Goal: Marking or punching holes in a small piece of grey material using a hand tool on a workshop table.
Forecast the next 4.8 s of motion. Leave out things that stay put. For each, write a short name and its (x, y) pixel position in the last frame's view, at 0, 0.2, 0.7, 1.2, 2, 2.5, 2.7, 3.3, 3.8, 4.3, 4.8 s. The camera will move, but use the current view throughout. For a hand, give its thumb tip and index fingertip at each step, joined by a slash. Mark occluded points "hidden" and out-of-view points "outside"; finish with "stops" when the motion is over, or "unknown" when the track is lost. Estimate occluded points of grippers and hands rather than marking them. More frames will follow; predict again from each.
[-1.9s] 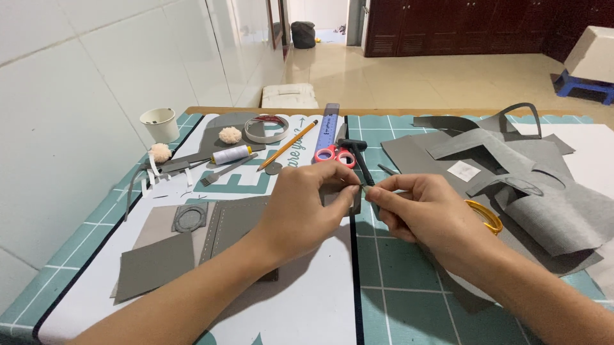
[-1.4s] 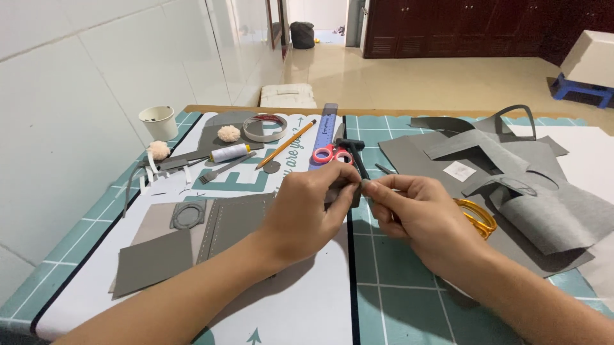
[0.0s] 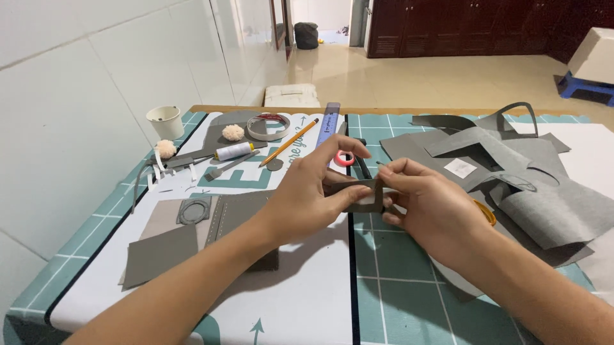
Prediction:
small grey leather piece with rectangular window: (354, 196) (357, 201) (341, 192) (340, 189) (337, 191) (339, 186) stops
thin metal sewing needle: (380, 164) (377, 166) (371, 173) (365, 179) (362, 181) (364, 179) stops
left hand: (367, 194)/(365, 154) (372, 198)/(372, 161) (350, 183)/(352, 176) (350, 179)/(351, 175) (353, 187)/(357, 171) (357, 187)/(352, 166) (358, 183)/(354, 168) (356, 180)/(352, 168) stops
right hand: (383, 170)/(374, 177) (413, 152)/(408, 158) (377, 178)/(374, 186) (371, 185)/(368, 198) (367, 188)/(355, 188) (368, 184)/(366, 194) (371, 183)/(365, 193) (371, 181)/(361, 193) (374, 181)/(355, 181) stops

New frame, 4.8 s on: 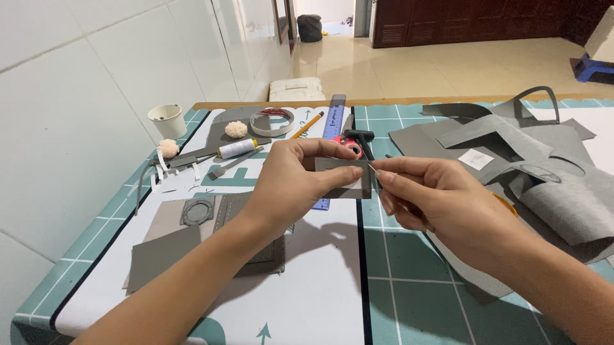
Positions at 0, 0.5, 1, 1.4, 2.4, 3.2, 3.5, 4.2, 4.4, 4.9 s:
small grey leather piece with rectangular window: (343, 178) (352, 190) (338, 176) (357, 191) (361, 194) (362, 195) (361, 196) (368, 201) (361, 179) (344, 172)
left hand: (363, 171)/(359, 163) (366, 181)/(362, 173) (348, 159)/(355, 146) (361, 175)/(361, 161) (366, 173)/(360, 168) (367, 174)/(359, 168) (368, 177)/(362, 172) (369, 181)/(378, 180) (360, 168)/(367, 163) (358, 168)/(367, 164)
right hand: (383, 174)/(360, 173) (382, 173)/(367, 183) (386, 168)/(367, 165) (381, 172)/(373, 194) (381, 172)/(364, 187) (380, 173)/(370, 193) (380, 176)/(362, 177) (381, 173)/(368, 171) (380, 167)/(375, 165) (381, 161)/(386, 163)

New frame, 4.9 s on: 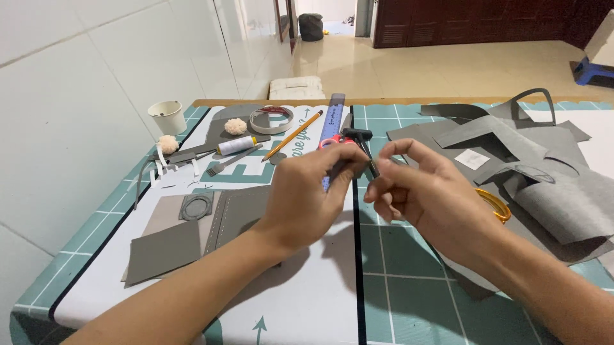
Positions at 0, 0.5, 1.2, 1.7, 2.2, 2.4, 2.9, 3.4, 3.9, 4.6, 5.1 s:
small grey leather piece with rectangular window: (342, 171) (362, 184) (352, 187) (353, 188) (353, 189) (354, 189) (355, 189) (356, 191) (355, 190) (349, 175) (357, 178)
thin metal sewing needle: (373, 161) (372, 165) (370, 171) (370, 169) (368, 170) (367, 170) (367, 169) (368, 170) (368, 173) (368, 166) (369, 167)
left hand: (356, 167)/(364, 163) (369, 177)/(372, 173) (353, 164)/(356, 154) (353, 166)/(358, 157) (353, 166)/(358, 157) (354, 165)/(358, 157) (354, 164)/(356, 158) (361, 172)/(359, 159) (362, 169)/(365, 167) (354, 165)/(357, 150) (362, 171)/(370, 166)
right hand: (379, 160)/(383, 162) (406, 142)/(418, 157) (376, 173)/(378, 198) (375, 176)/(375, 199) (373, 176)/(378, 207) (373, 176)/(377, 203) (374, 174)/(377, 208) (374, 175)/(379, 208) (372, 178)/(383, 209) (370, 175)/(370, 203) (371, 169)/(380, 205)

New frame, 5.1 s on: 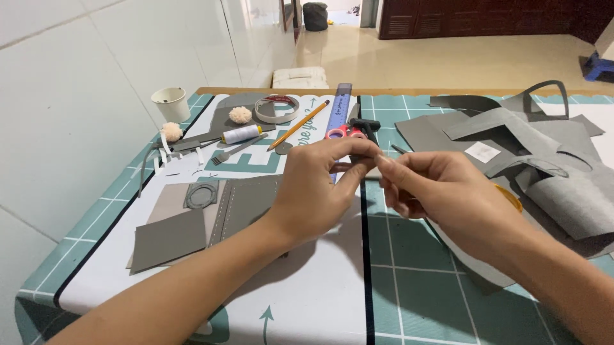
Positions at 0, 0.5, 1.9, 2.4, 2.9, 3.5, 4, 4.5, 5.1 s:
small grey leather piece with rectangular window: (366, 169) (380, 184) (373, 184) (374, 186) (374, 188) (374, 189) (373, 190) (372, 186) (362, 159)
thin metal sewing needle: (379, 157) (401, 145) (383, 168) (383, 169) (381, 169) (382, 170) (381, 173) (382, 171) hidden
left hand: (372, 161)/(380, 156) (385, 174)/(392, 171) (370, 163)/(373, 159) (371, 165)/(373, 162) (369, 161)/(373, 164) (369, 163)/(373, 164) (373, 167)/(376, 165) (373, 173)/(374, 171) (361, 153)/(365, 148)
right hand: (381, 160)/(389, 196) (404, 144)/(411, 167) (384, 173)/(398, 193) (384, 175)/(398, 197) (384, 173)/(392, 196) (384, 175)/(396, 198) (386, 175)/(399, 199) (382, 175)/(393, 197) (380, 170)/(371, 187)

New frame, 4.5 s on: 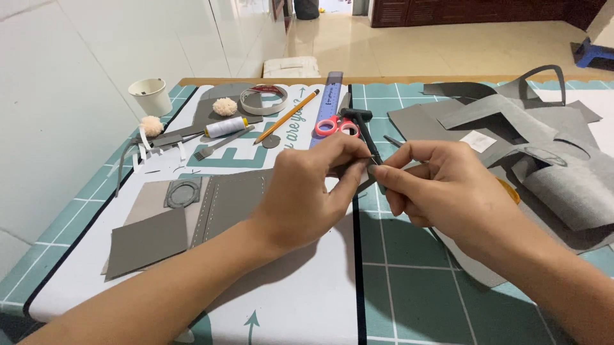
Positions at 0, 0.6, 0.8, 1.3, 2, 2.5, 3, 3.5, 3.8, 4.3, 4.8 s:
small grey leather piece with rectangular window: (363, 178) (351, 150) (350, 157) (352, 142) (370, 174) (355, 165) (363, 172) (364, 175) stops
thin metal sewing needle: (373, 162) hidden hidden hidden (387, 146) (381, 150) (375, 155) stops
left hand: (363, 165)/(364, 162) (350, 143)/(355, 137) (351, 147)/(355, 144) (352, 144)/(361, 141) (374, 165)/(378, 161) (351, 141)/(351, 142) (358, 150)/(357, 151) (360, 151)/(358, 153) (361, 152)/(360, 153) (360, 153)/(360, 154) (363, 157)/(365, 155)
right hand: (373, 166)/(385, 189) (371, 161)/(362, 179) (372, 166)/(366, 177) (386, 129)/(370, 151) (386, 145)/(397, 168) (418, 128)/(413, 140) (380, 153)/(380, 176) (377, 158)/(378, 179) stops

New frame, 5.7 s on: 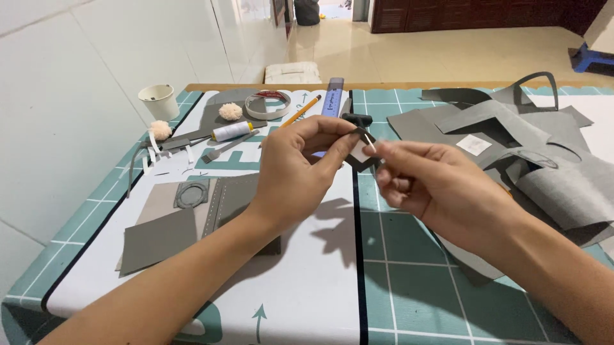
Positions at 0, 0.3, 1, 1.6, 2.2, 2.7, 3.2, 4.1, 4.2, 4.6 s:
small grey leather piece with rectangular window: (360, 150) (362, 154) (352, 166) (376, 187) (383, 195) (373, 188) (365, 179) (358, 172) (360, 175) (361, 178)
thin metal sewing needle: (369, 143) (371, 152) (375, 160) (381, 150) hidden hidden hidden (373, 157) stops
left hand: (355, 138)/(357, 135) (363, 147)/(363, 137) (364, 164)/(373, 160) (373, 176)/(372, 151) (378, 176)/(340, 164) (372, 168)/(344, 162) (359, 158)/(332, 154) (357, 154)/(359, 142) (360, 156)/(360, 143) (361, 159)/(362, 147)
right hand: (382, 147)/(366, 156) (374, 162)/(367, 175) (374, 165)/(375, 182) (383, 150)/(390, 171) (403, 136)/(399, 147) (427, 110)/(414, 132) (403, 128)/(386, 122) (379, 158)/(380, 177) (378, 159)/(382, 182) (376, 159)/(385, 192)

